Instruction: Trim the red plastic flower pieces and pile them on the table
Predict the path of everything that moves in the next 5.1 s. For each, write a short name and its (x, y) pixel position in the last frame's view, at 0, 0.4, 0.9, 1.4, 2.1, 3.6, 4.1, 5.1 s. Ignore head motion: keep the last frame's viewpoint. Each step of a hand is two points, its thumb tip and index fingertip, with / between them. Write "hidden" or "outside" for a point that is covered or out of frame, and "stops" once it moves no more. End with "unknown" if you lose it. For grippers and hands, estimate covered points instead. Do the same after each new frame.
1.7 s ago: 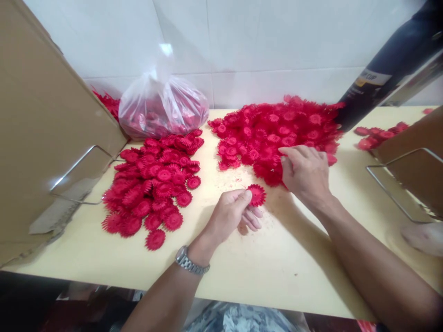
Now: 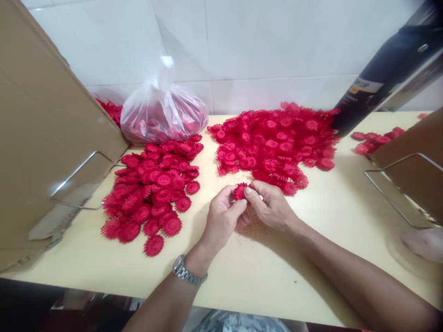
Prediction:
red plastic flower stack: (240, 192) (238, 196) (246, 203) (240, 199) stops
left hand: (248, 199)/(247, 196) (240, 193)/(236, 202) (245, 201)/(243, 209) (245, 200)/(245, 194) (246, 205)/(254, 193) (243, 203)/(247, 200) (250, 201)/(255, 196) (244, 200)/(247, 203)
right hand: (244, 189)/(250, 205) (241, 195)/(242, 196) (256, 178)/(258, 191) (250, 191)/(247, 190) (249, 189)/(251, 197) (279, 163)/(275, 159) (245, 198)/(244, 199) (248, 193)/(250, 196)

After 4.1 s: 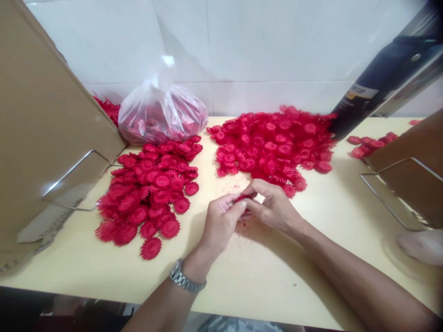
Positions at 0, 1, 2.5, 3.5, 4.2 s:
left hand: (251, 203)/(255, 198) (244, 202)/(247, 204) (238, 190)/(234, 207) (245, 199)/(247, 202) (246, 201)/(248, 203)
right hand: (245, 200)/(244, 201) (248, 195)/(250, 198) (259, 186)/(251, 186) (245, 196)/(247, 195) (247, 194)/(250, 204)

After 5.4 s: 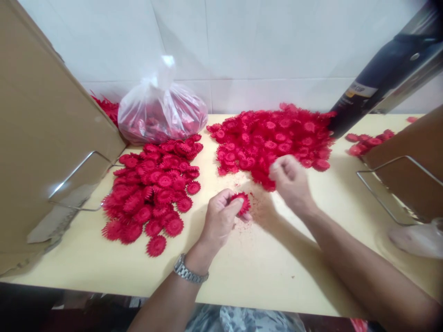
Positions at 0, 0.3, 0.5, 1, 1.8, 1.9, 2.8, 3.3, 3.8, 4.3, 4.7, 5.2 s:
red plastic flower stack: (240, 204) (240, 200) (241, 200) (239, 208) (242, 198) (241, 198) (250, 205) (241, 210) (249, 197) (245, 200) (240, 171) (251, 195)
left hand: (248, 198)/(243, 203) (245, 199)/(242, 197) (246, 199)/(240, 200) (240, 189)/(237, 206) (246, 199)/(242, 203) (245, 199)/(241, 204) (252, 204)/(246, 208) (241, 194)/(235, 210) (246, 200)/(245, 207) (241, 200)/(237, 206) (241, 176)/(238, 174) (254, 196)/(258, 198)
right hand: (272, 166)/(274, 172) (285, 153)/(282, 151) (273, 167)/(265, 164) (255, 188)/(252, 193) (250, 196)/(249, 200) (250, 197)/(249, 200) (291, 153)/(287, 158) (247, 197)/(249, 200) (252, 196)/(255, 202) (265, 181)/(271, 188) (268, 182)/(269, 188) (259, 196)/(259, 204)

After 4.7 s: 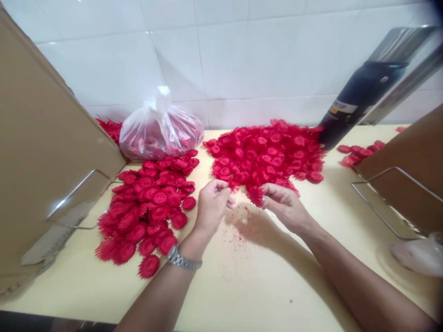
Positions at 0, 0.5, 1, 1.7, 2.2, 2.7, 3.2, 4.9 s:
red plastic flower stack: (232, 187) (242, 212) (238, 212) (241, 215) (233, 211) (232, 211) (232, 213) hidden
red plastic flower piece: hidden hidden hidden hidden (245, 211) (251, 211) (254, 211) hidden
left hand: (233, 192)/(230, 190) (246, 213)/(250, 215) (236, 208)/(240, 212) (237, 212)/(243, 216) (229, 206)/(226, 220) (227, 206)/(225, 218) (227, 208)/(224, 219) (236, 167)/(233, 160)
right hand: (257, 199)/(260, 204) (251, 213)/(251, 221) (246, 207)/(251, 213) (243, 210)/(245, 214) (243, 202)/(258, 216) (249, 201)/(262, 217) (252, 204)/(266, 218) (264, 162)/(261, 157)

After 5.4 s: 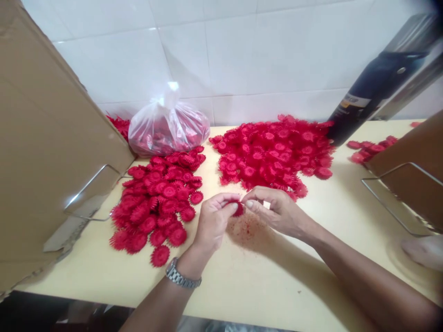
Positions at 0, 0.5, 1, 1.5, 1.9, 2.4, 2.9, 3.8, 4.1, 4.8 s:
red plastic flower stack: (237, 208) (235, 210) (239, 208) (242, 213) (239, 210) (238, 212) (245, 213) (237, 216) (243, 215) (244, 211)
left hand: (241, 205)/(242, 199) (241, 205)/(239, 212) (245, 205)/(234, 223) (244, 210)/(245, 211) (241, 210)/(243, 211) (243, 207)/(236, 218) (245, 207)/(241, 220) (240, 204)/(231, 220) (241, 207)/(240, 221) (246, 212)/(246, 222)
right hand: (247, 203)/(245, 211) (246, 206)/(243, 217) (241, 217)/(244, 215) (261, 187)/(266, 192) (279, 162)/(274, 155) (257, 199)/(249, 198) (245, 207)/(249, 212) (248, 203)/(248, 208) (245, 211)/(245, 214) (251, 206)/(251, 212)

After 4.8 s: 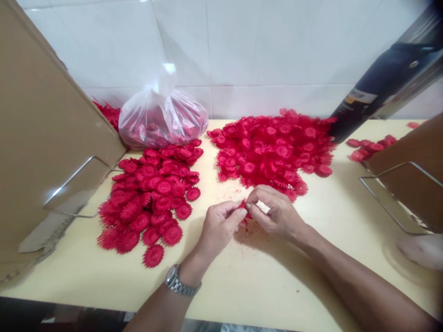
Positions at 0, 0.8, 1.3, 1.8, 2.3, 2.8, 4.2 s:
left hand: (246, 210)/(245, 221) (237, 204)/(235, 215) (239, 202)/(236, 221) (244, 207)/(238, 220) (241, 205)/(242, 218) (245, 207)/(242, 219) (245, 210)/(240, 221)
right hand: (252, 204)/(251, 210) (268, 181)/(259, 173) (243, 212)/(245, 214) (248, 203)/(247, 206) (242, 208)/(247, 203) (244, 213)/(248, 215) (248, 204)/(250, 212)

